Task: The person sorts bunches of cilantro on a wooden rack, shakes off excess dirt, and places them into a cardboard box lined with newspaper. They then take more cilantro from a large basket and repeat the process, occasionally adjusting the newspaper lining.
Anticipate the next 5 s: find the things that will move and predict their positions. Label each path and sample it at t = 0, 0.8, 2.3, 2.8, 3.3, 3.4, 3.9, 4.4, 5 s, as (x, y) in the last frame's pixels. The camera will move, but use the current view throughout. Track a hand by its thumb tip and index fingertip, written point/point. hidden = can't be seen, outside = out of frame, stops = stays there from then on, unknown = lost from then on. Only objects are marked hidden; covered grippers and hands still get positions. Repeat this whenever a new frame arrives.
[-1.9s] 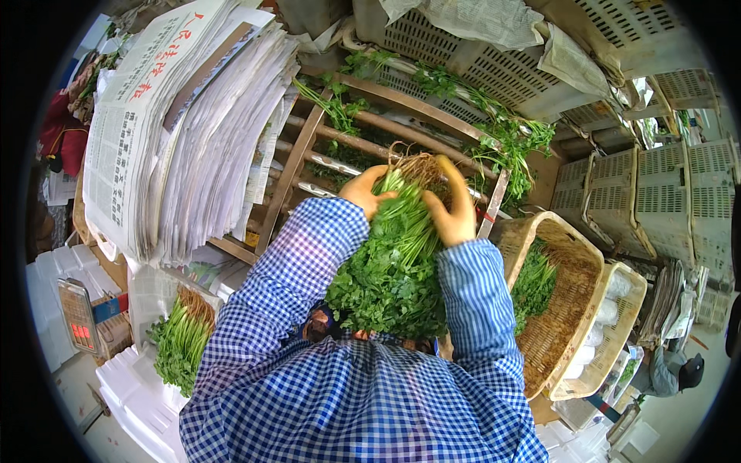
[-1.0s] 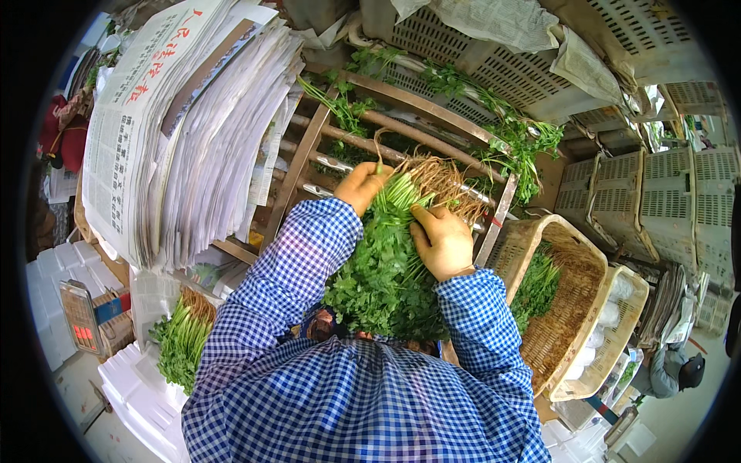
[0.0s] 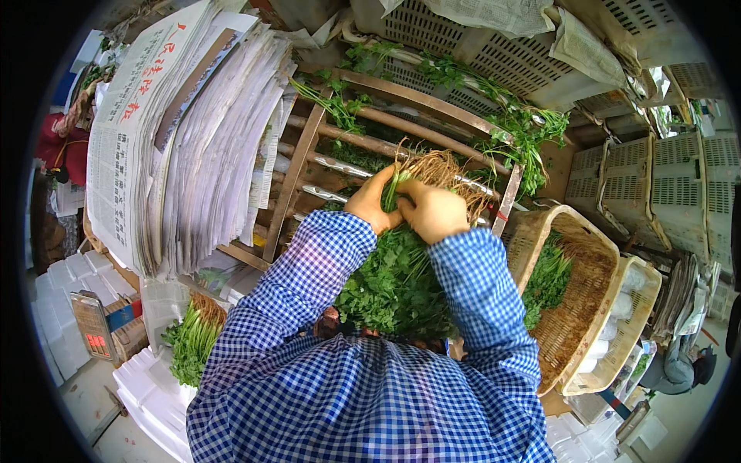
bunch of cilantro with roots: (399, 257) (406, 244) (415, 266) (457, 235) (453, 230) (452, 233) (444, 260) (532, 177) (482, 204)
left hand: (403, 216)/(390, 166) (404, 213)/(397, 165) (422, 221)/(413, 189) (445, 217)/(448, 189) (434, 202)/(435, 174) (442, 220)/(427, 184) (303, 214)/(287, 190) (312, 222)/(301, 203) (309, 216)/(305, 200)
right hand: (399, 199)/(403, 188) (453, 230)/(465, 221) (452, 188)/(455, 184) (484, 167)/(511, 127) (470, 155)/(495, 118) (463, 164)/(490, 118) (546, 199)/(541, 190) (643, 162)/(641, 150) (564, 147)/(571, 148)

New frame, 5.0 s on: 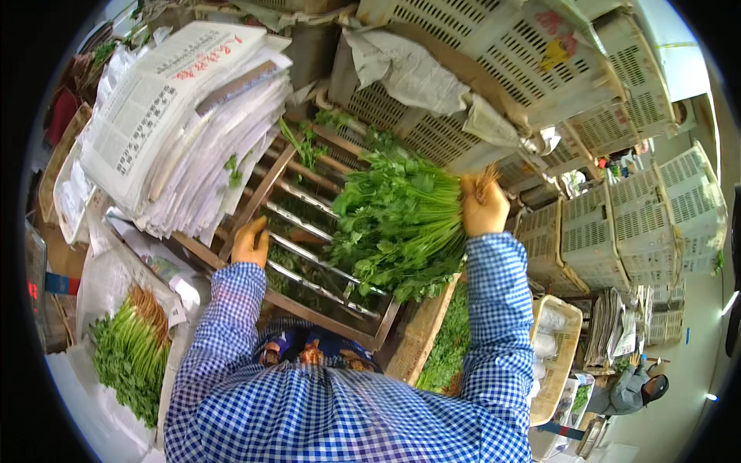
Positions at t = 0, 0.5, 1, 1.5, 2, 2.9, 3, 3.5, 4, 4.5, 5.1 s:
bunch of cilantro with roots: (408, 222) (340, 288) (348, 292) (348, 298) (370, 306) (370, 316) (369, 318) (365, 305) (369, 303) (359, 303) (334, 334)
loose cilantro sprig: hidden hidden (320, 254) (283, 100) (302, 136) stops
left hand: (264, 233)/(262, 220) (254, 251)/(250, 229) (299, 257)/(299, 242) (293, 132)/(273, 106) (366, 272)/(363, 271) (378, 308)/(411, 302) (378, 316)/(406, 313) (375, 234)/(382, 205) (384, 269)/(367, 260) (328, 160)/(319, 153) (335, 279)/(360, 289)
right hand: (465, 179)/(471, 181) (354, 328)/(357, 310) (346, 345)/(347, 328) (350, 354)/(350, 337) (343, 356)/(344, 337) (340, 361)/(330, 344) (341, 361)/(330, 345) (341, 360)/(330, 345) (334, 357)/(320, 341) (335, 358)/(325, 342) (354, 277)/(353, 271)

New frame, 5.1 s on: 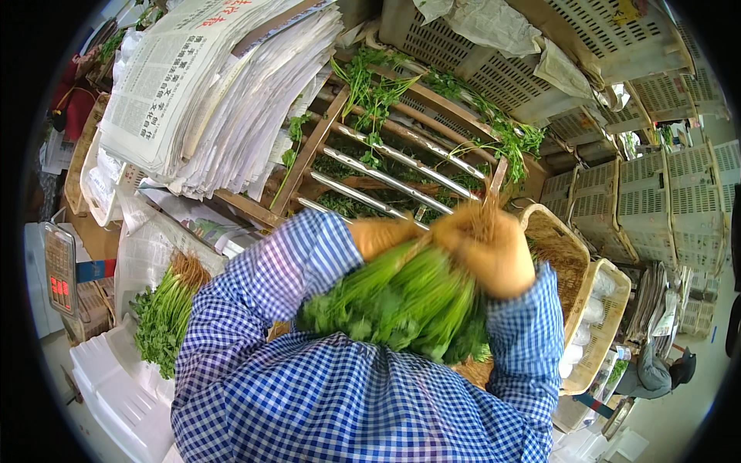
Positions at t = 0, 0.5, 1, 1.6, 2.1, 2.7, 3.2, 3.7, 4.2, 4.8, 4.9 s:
bunch of cilantro with roots: (405, 295) (413, 236) (404, 236) (411, 236) (412, 232) (413, 230) (410, 231) (413, 232) (409, 229) (398, 220) (399, 222)
left hand: (410, 232)/(432, 242) (384, 193)/(378, 198) (376, 223)/(375, 186) (403, 238)/(397, 202) (400, 236)/(389, 197) (402, 252)/(405, 221) (400, 249)/(404, 217) (407, 244)/(408, 206) (397, 244)/(402, 219) (430, 283)/(441, 250) (423, 288)/(437, 261)
right hand: (435, 232)/(433, 225) (457, 169)/(477, 152) (441, 215)/(461, 198) (442, 214)/(436, 192) (451, 205)/(442, 189) (477, 195)/(486, 172) (439, 245)/(453, 246) (442, 235)/(447, 243) (440, 226)/(449, 214) (456, 194)/(446, 198) (464, 177)/(451, 178)

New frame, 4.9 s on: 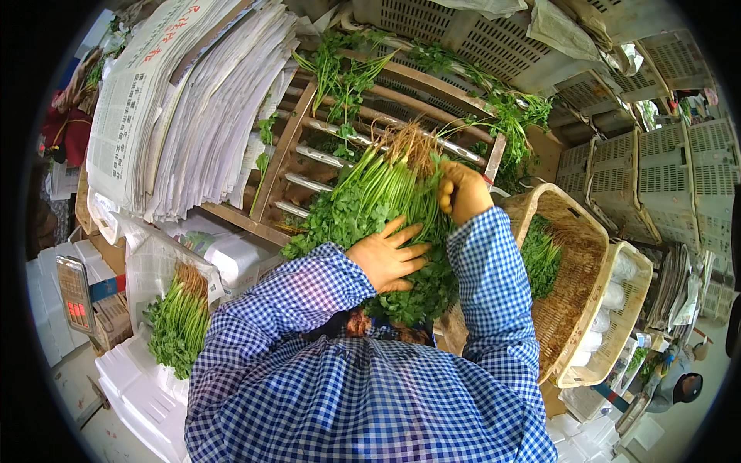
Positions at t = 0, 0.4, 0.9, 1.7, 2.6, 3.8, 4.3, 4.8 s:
bunch of cilantro with roots: (382, 218) (392, 215) (385, 203) (385, 219) (389, 229) (166, 341) (201, 359) (225, 332)
left hand: (412, 286)/(427, 256) (411, 285)/(422, 257) (420, 272)/(428, 235) (418, 241)/(419, 214) (403, 211)/(375, 177) (156, 330)/(137, 306) (201, 343)/(193, 311) (207, 320)/(190, 289)
right hand: (451, 163)/(437, 165) (513, 162)/(514, 156) (407, 247)/(414, 230) (421, 184)/(438, 172) (404, 204)/(425, 173) (156, 331)/(157, 295) (194, 354)/(210, 322) (238, 307)/(242, 301)

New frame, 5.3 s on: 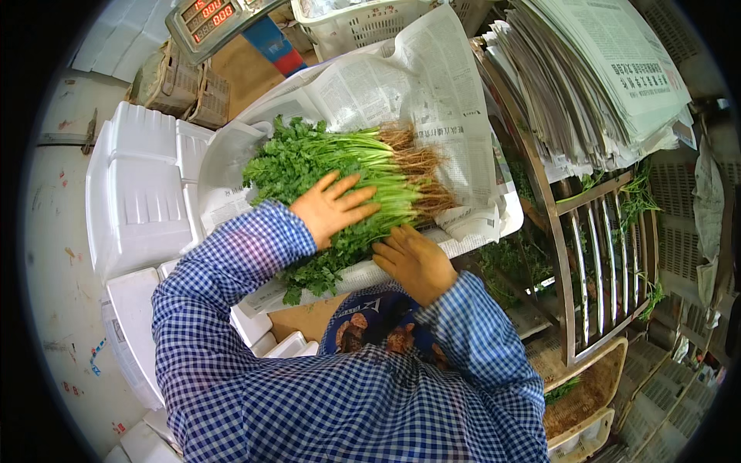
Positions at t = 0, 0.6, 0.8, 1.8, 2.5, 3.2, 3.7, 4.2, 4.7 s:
bunch of cilantro with roots: (353, 226) (316, 206) (318, 210) (281, 167) (322, 203) (325, 226) (333, 223) (234, 279) (234, 279)
printed newspaper sheets: (619, 56) (619, 56) (619, 56) (619, 56) (619, 56) (619, 56) (619, 56) (622, 38) (636, 49)
left hand: (329, 239)/(376, 205) (352, 261)/(388, 236) (360, 209)/(367, 169) (355, 193)/(346, 158) (353, 188)/(348, 160) (372, 226)/(367, 183) (369, 223)/(363, 182) (366, 230)/(364, 180) (375, 270)/(373, 223)
right hand: (403, 231)/(393, 221) (415, 145)/(418, 132) (390, 124)/(396, 117) (359, 134)/(385, 120) (374, 238)/(370, 190) (401, 223)/(398, 191) (411, 218)/(411, 180) (640, 103)/(652, 96) (669, 124)/(670, 123)

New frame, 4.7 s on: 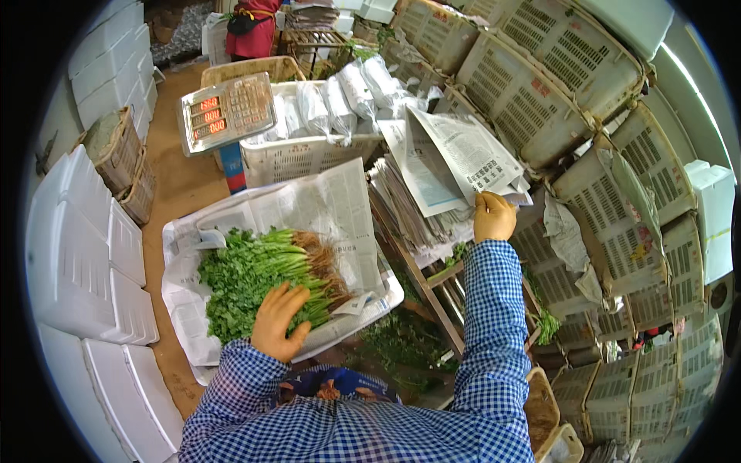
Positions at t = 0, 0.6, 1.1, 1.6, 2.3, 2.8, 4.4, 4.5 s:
printed newspaper sheets: (463, 156) (441, 214) (408, 267) (361, 278) (332, 279) (334, 281) (275, 270) (279, 269)
left hand: (307, 326)/(304, 291) (383, 238)/(387, 203) (328, 242)/(320, 233) (269, 287)/(293, 270) (259, 284)/(260, 282) (267, 287)/(264, 281) (155, 256)/(149, 251) (156, 256)/(149, 251)
right hand: (485, 194)/(487, 193) (438, 276)/(450, 255) (486, 260)/(540, 233) (467, 245)/(468, 237) (415, 323)/(411, 324) (418, 320)/(422, 320) (279, 249)/(286, 245) (277, 249)/(286, 245)

